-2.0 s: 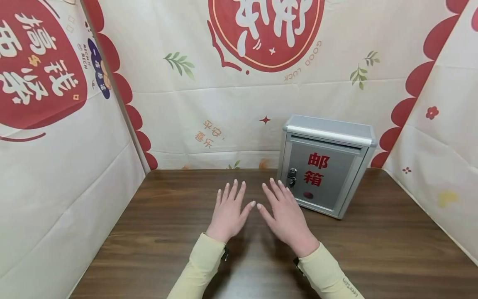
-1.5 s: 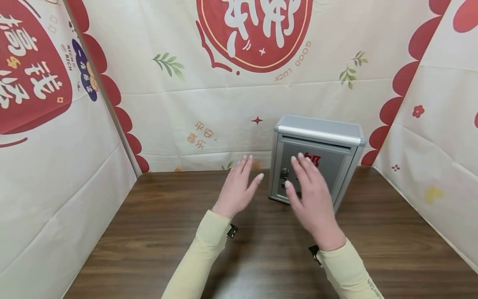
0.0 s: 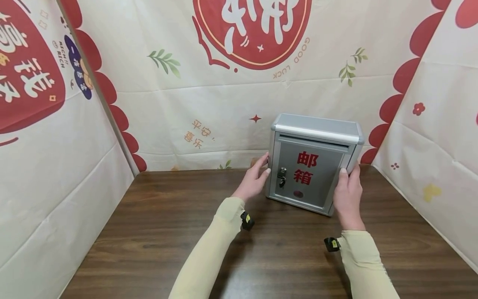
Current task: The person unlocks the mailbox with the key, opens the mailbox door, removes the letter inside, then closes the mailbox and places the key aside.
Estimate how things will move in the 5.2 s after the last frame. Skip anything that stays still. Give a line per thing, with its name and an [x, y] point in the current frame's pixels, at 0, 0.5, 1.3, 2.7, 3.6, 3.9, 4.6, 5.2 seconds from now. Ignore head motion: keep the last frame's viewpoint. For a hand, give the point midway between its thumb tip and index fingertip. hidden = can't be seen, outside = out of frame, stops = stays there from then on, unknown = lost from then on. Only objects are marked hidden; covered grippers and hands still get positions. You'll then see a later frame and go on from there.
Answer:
silver metal mailbox: [312, 165] [301, 166] [269, 170] [254, 172] stops
bunch of black-headed keys: [282, 179] [282, 179] [282, 179] [282, 179] [282, 179] [282, 179] [282, 179] [228, 195]
left hand: [277, 161] [267, 164] [238, 172] [222, 171] [225, 125] stops

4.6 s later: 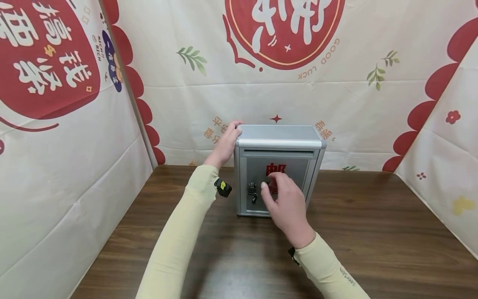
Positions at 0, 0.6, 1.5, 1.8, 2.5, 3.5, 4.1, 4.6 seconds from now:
bunch of black-headed keys: [253, 194] [253, 194] [254, 190] [254, 189] [254, 190] [256, 196] [256, 209] [256, 209]
right hand: [273, 181] [259, 197] [261, 197] [260, 197] [259, 197] [265, 202] [258, 168] [249, 163]

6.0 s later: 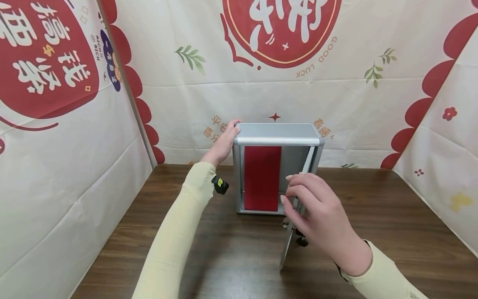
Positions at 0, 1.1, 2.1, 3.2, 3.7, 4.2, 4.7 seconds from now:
right hand: [295, 198] [373, 184] [358, 167] [331, 165] [288, 176] [280, 176] [282, 176]

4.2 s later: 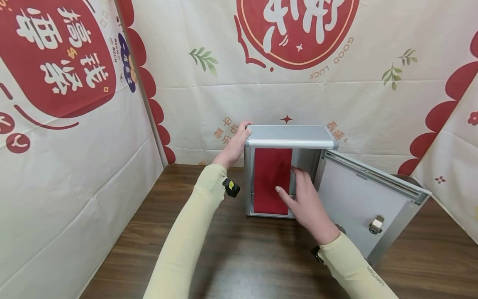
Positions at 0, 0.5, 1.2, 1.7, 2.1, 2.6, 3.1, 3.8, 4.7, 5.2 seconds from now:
red envelope: [272, 180] [272, 180] [272, 181] [271, 181] [272, 178] [279, 182] [288, 199] [294, 215] [285, 258] [287, 257]
right hand: [292, 178] [294, 178] [294, 180] [292, 184] [292, 182] [300, 185] [312, 204] [318, 220] [292, 272] [289, 274]

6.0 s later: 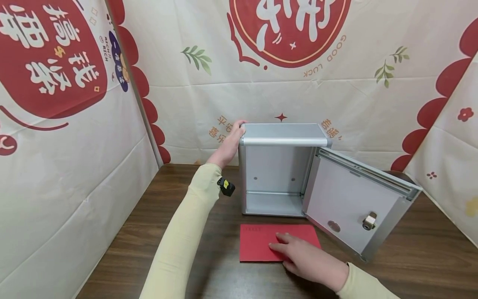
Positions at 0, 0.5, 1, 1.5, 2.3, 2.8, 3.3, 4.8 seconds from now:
right hand: [284, 257] [285, 256] [286, 251] [288, 224] [329, 176] [361, 164] [366, 169] [344, 201]

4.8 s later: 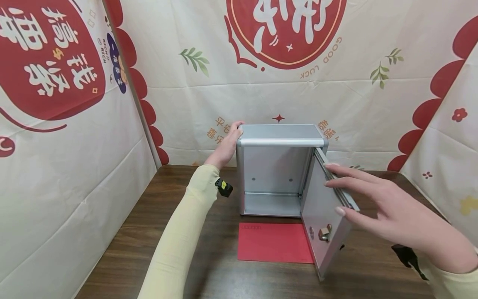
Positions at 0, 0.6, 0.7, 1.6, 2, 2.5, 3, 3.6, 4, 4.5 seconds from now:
right hand: [339, 200] [301, 195] [297, 190] [270, 164] [268, 159] [268, 156] [268, 156] [269, 159] [276, 171] [272, 194]

